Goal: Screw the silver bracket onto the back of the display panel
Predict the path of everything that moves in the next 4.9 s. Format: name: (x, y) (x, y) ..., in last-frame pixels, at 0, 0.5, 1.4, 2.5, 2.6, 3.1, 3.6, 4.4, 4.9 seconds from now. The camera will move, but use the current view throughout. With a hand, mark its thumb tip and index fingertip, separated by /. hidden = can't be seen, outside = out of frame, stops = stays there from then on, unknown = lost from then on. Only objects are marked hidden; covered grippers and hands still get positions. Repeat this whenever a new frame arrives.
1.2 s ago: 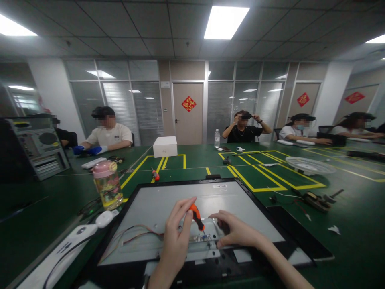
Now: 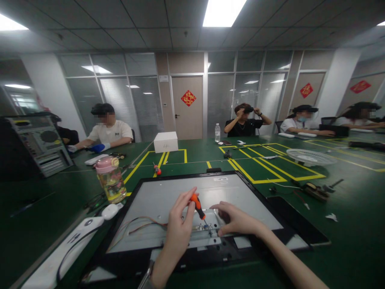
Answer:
left hand: (195, 202)/(198, 191) (195, 202)/(199, 192) (196, 203)/(200, 194) (197, 205)/(201, 198) (195, 203)/(200, 197) (193, 201)/(198, 190) stops

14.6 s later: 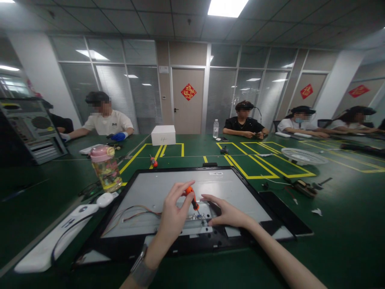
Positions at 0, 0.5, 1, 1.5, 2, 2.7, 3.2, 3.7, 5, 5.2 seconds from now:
orange and black screwdriver: (194, 201) (193, 201) (193, 201) (193, 201) (194, 202) (187, 208) (190, 203) (191, 204) stops

